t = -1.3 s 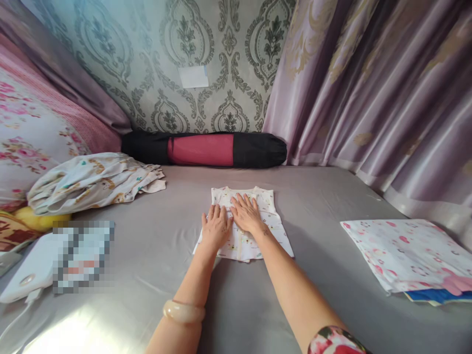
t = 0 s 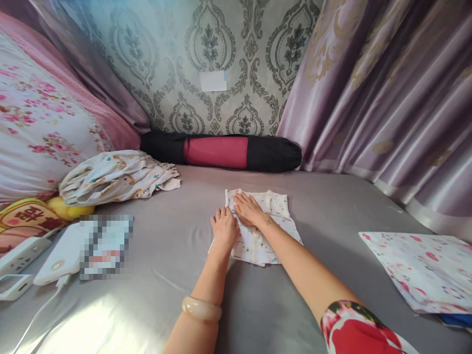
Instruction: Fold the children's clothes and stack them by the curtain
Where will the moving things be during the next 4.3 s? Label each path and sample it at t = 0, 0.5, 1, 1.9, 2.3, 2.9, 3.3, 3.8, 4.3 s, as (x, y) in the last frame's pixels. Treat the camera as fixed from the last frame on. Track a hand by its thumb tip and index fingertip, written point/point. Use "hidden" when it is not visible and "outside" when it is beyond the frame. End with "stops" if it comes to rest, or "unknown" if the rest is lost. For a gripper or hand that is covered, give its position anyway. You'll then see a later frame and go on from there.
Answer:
left hand: (233, 219)/(230, 209) (222, 208)/(225, 208) (228, 215)/(232, 202) (237, 221)/(241, 211) (236, 221)/(239, 211) (243, 220)/(236, 210) (244, 220)/(237, 210) (251, 235)/(247, 221) (251, 245)/(251, 230)
right hand: (235, 206)/(233, 197) (222, 203)/(223, 194) (236, 200)/(236, 191) (256, 202)/(258, 195) (263, 198)/(265, 192) (268, 202)/(270, 194) (256, 234)/(254, 219) (257, 244)/(253, 226) (257, 251)/(252, 232)

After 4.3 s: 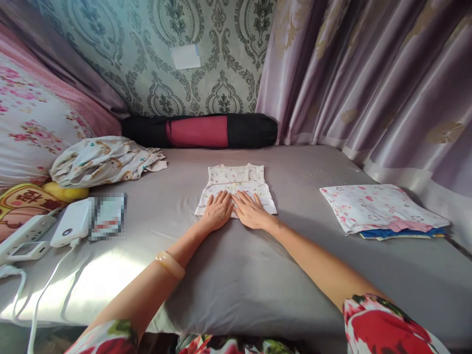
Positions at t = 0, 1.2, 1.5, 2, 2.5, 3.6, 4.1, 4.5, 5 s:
white patterned baby shirt: (236, 191) (237, 192) (237, 191) (236, 181) (237, 173) stops
left hand: (231, 205)/(232, 195) (203, 211)/(212, 198) (204, 203)/(211, 199) (211, 185)/(215, 182) (212, 172)/(216, 170) (210, 168)/(210, 171) (229, 176)/(230, 172) (233, 178)/(235, 172) (234, 175)/(233, 168)
right hand: (235, 208)/(232, 196) (274, 210)/(261, 198) (279, 206)/(259, 195) (265, 186)/(254, 181) (261, 168)/(258, 169) (264, 168)/(265, 170) (240, 176)/(237, 171) (236, 178)/(234, 170) (237, 173)/(236, 167)

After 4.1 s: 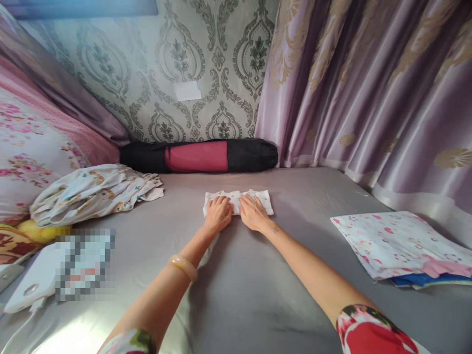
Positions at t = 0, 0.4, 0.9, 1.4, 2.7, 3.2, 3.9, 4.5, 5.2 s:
left hand: (230, 206)/(231, 200) (234, 207)/(235, 199) (234, 203)/(233, 195) (223, 204)/(220, 196) (223, 207)/(222, 199) (221, 206)/(221, 199) (221, 206)/(221, 200) (220, 205)/(221, 200) (218, 204)/(218, 199)
right hand: (242, 205)/(238, 200) (237, 208)/(234, 198) (237, 201)/(236, 193) (245, 200)/(247, 192) (248, 199)/(255, 193) (253, 200)/(261, 193) (245, 200)/(250, 194) (238, 203)/(240, 196) (232, 206)/(234, 196)

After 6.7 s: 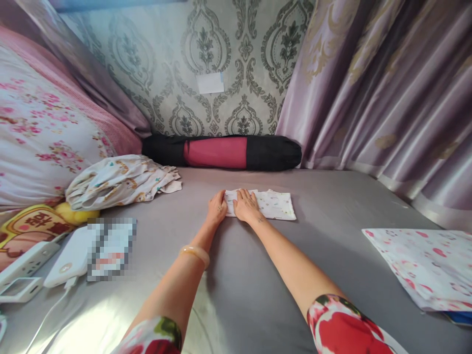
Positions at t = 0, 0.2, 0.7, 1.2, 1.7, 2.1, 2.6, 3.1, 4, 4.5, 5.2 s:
left hand: (222, 200)/(227, 191) (220, 198)/(225, 191) (217, 191)/(221, 190) (217, 190)/(224, 190) (247, 198)/(249, 190) (252, 200)/(252, 190) (252, 203)/(252, 197) (253, 202)/(254, 196) (253, 199)/(249, 193) (251, 200)/(246, 194) (245, 197)/(239, 191)
right hand: (234, 200)/(238, 191) (229, 201)/(234, 191) (223, 200)/(226, 190) (221, 202)/(221, 191) (259, 200)/(259, 191) (258, 198)/(257, 188) (256, 202)/(254, 194) (258, 202)/(256, 194) (261, 199)/(262, 191) (263, 199)/(264, 193) (269, 197)/(273, 191)

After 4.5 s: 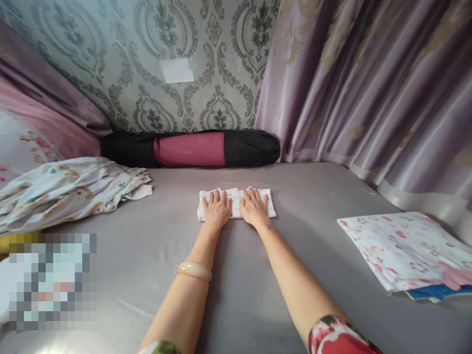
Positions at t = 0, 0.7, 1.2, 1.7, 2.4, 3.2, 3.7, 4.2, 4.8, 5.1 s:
white patterned baby shirt: (236, 204) (236, 204) (236, 204) (236, 204) (236, 204) (237, 204) (237, 204) (237, 203) (240, 199) (243, 222)
left hand: (230, 200)/(225, 193) (223, 197)/(217, 190) (219, 199)/(213, 193) (225, 196)/(218, 190) (230, 199)/(227, 192) unknown
right hand: (243, 197)/(244, 190) (249, 195)/(254, 188) (255, 197)/(261, 190) (246, 195)/(249, 186) (243, 198)/(244, 189) (256, 198)/(250, 190) (253, 200)/(254, 192) (256, 198)/(253, 192) (270, 193)/(264, 190) (280, 221)/(268, 221)

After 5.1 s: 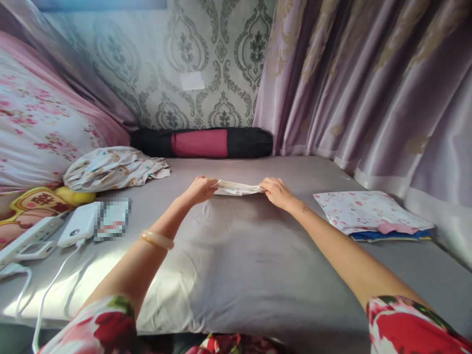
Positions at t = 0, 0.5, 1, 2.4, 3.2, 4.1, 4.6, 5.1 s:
white patterned baby shirt: (238, 188) (237, 205) stops
left hand: (215, 188)/(216, 190) (205, 213)/(223, 209) (203, 218)/(216, 221) (225, 204)/(221, 196) (227, 202)/(226, 196) (233, 206)/(232, 196) (236, 206)/(237, 197) (220, 207)/(222, 198)
right hand: (265, 190)/(258, 190) (266, 210)/(254, 209) (272, 217)/(259, 221) (253, 204)/(257, 195) (249, 202)/(253, 193) (243, 204)/(244, 195) (240, 204)/(239, 195) (233, 201)/(234, 192)

